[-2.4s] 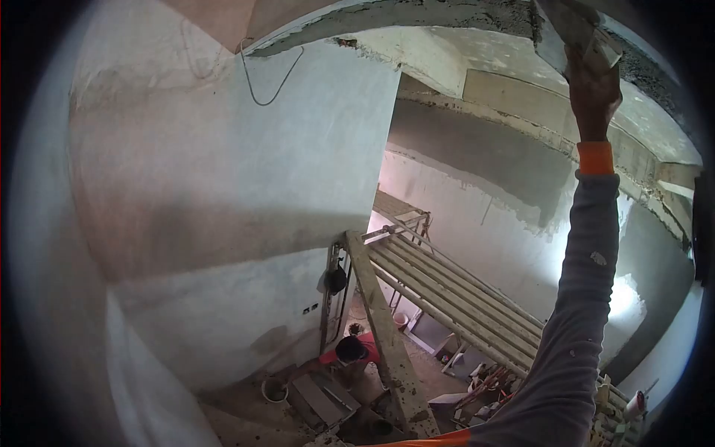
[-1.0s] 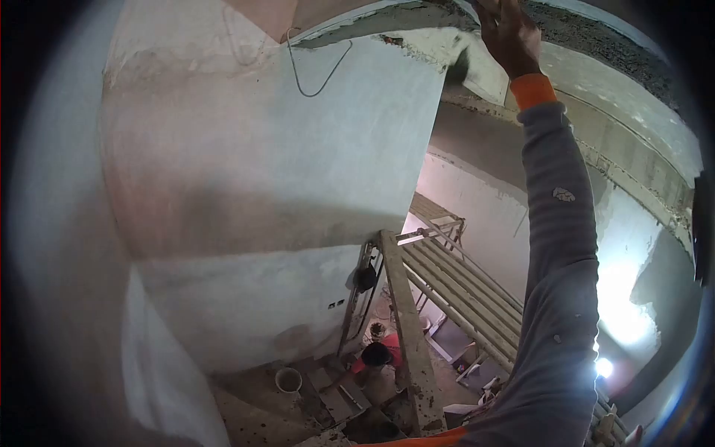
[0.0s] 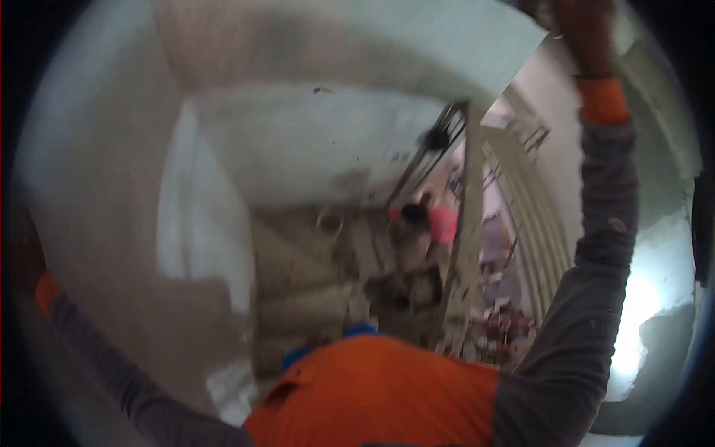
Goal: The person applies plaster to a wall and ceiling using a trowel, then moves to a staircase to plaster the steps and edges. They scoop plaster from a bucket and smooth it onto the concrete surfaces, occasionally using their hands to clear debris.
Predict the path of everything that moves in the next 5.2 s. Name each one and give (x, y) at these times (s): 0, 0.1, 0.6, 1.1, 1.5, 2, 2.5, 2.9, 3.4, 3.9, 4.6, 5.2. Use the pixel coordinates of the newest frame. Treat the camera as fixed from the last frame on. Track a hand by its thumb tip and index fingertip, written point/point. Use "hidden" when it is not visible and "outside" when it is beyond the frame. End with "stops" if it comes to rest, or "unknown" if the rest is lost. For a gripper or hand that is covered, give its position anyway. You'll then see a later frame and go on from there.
wide plastering trowel with wooden grip: (542, 13) (533, 69) (460, 270) (455, 268) (454, 269) (468, 247) (607, 61) hidden hidden hidden hidden hidden

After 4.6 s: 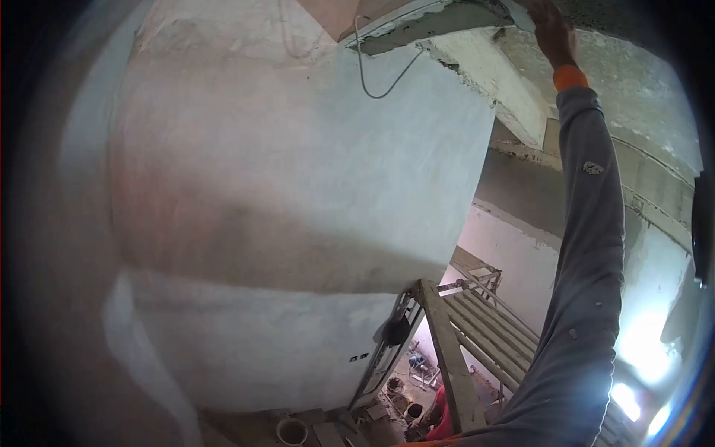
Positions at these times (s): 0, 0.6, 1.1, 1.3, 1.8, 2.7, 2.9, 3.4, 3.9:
wide plastering trowel with wooden grip: (521, 13) (506, 15) (479, 12) (516, 13) (431, 5) (443, 379) (513, 413) outside hidden
right hand: (536, 14)/(544, 0) (523, 18)/(527, 6) (496, 15)/(499, 4) (528, 23)/(535, 15) (453, 23)/(455, 12) (452, 390)/(450, 384) (515, 424)/(511, 419) outside unknown

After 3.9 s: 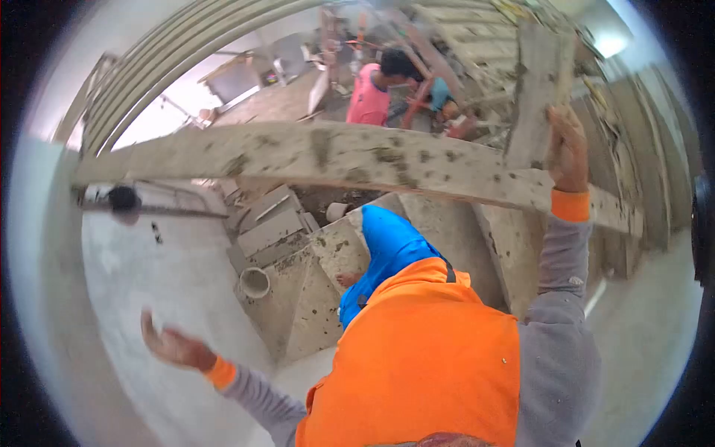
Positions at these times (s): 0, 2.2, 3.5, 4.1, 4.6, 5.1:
wide plastering trowel with wooden grip: (541, 95) hidden (610, 183) (610, 183) (607, 185) (597, 200)
left hand: (171, 334)/(153, 322) (526, 194)/(513, 159) (590, 119)/(581, 100) (622, 68)/(611, 53) (534, 120)/(516, 97) (530, 80)/(514, 64)
right hand: (557, 116)/(549, 104) (579, 151)/(575, 150) (609, 190)/(605, 193) (610, 191)/(607, 194) (607, 192)/(605, 193) (600, 209)/(599, 211)

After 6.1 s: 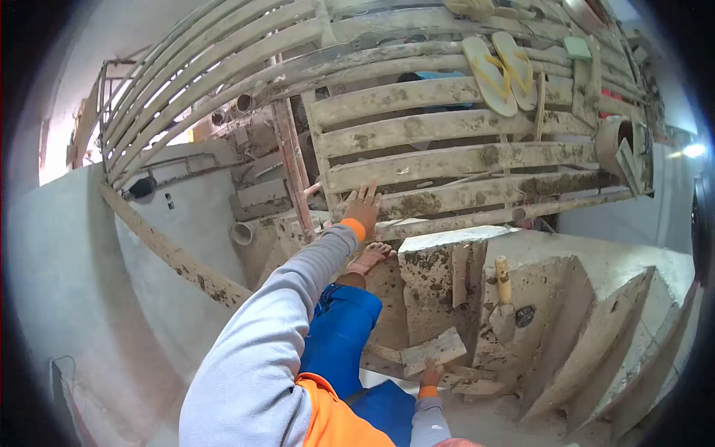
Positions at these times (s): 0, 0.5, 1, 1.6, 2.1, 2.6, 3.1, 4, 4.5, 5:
wide plastering trowel with wooden grip: (433, 352) (487, 260) (279, 208) (277, 27) outside outside hidden hidden (118, 8) (65, 85)
left hand: (373, 227)/(379, 193) (344, 220)/(344, 204) (252, 292)/(250, 294) (233, 127)/(238, 135) (129, 200)/(129, 214) (183, 266)/(189, 273) (215, 279)/(222, 283) (133, 160)/(149, 171) (110, 142)/(121, 144) (95, 169)/(104, 170)
right hand: (429, 357)/(427, 358) (488, 291)/(488, 288) (284, 225)/(306, 185) (278, 20)/(292, 25) outside unknown

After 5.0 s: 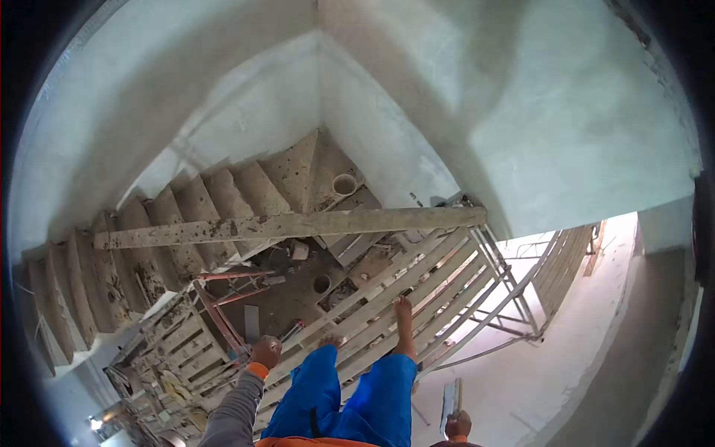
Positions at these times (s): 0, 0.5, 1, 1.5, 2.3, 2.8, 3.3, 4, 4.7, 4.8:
wide plastering trowel with wooden grip: (451, 406) (528, 279) (488, 110) outside outside outside outside outside (545, 60) (548, 59)
left hand: (281, 345)/(277, 340) (360, 321)/(357, 319) (404, 298)/(399, 295) (410, 279)/(403, 278) (419, 263)/(415, 262) (422, 267)/(414, 262) (423, 267)/(415, 262) (428, 281)/(423, 278) (453, 309)/(446, 309) (449, 319)/(440, 319)
right hand: (449, 416)/(455, 414) (535, 294)/(538, 290) (521, 127)/(514, 108) outside outside outside outside outside (563, 67)/(562, 61) (565, 66)/(566, 58)

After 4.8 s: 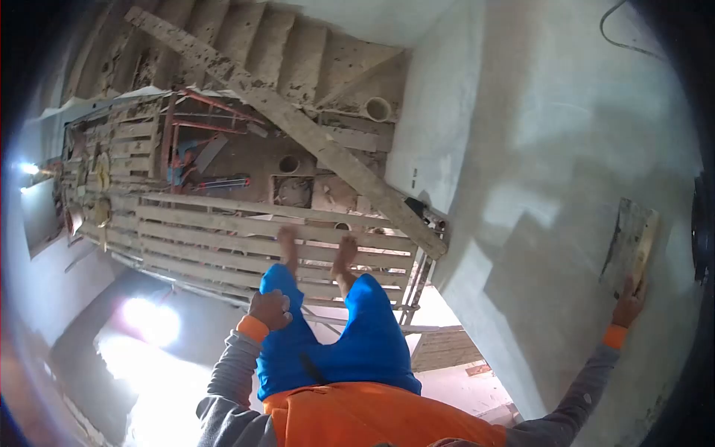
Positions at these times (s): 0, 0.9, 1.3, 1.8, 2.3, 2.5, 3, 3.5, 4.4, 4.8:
wide plastering trowel with wooden grip: (630, 247) (627, 250) (624, 250) (622, 252) (623, 248) (645, 213) hidden hidden hidden hidden
bent metal rod clamp: (603, 29) (603, 29) (603, 29) (603, 29) (606, 32) (588, 8) hidden hidden hidden hidden
left hand: (290, 318)/(286, 310) (353, 345)/(355, 336) (369, 341)/(369, 333) (551, 83)/(552, 83) (611, 23)/(605, 30) outside unknown
right hand: (632, 276)/(641, 271) (631, 275)/(636, 267) (631, 276)/(636, 269) (629, 276)/(634, 271) (629, 272)/(635, 268) (648, 248)/(656, 238) unknown

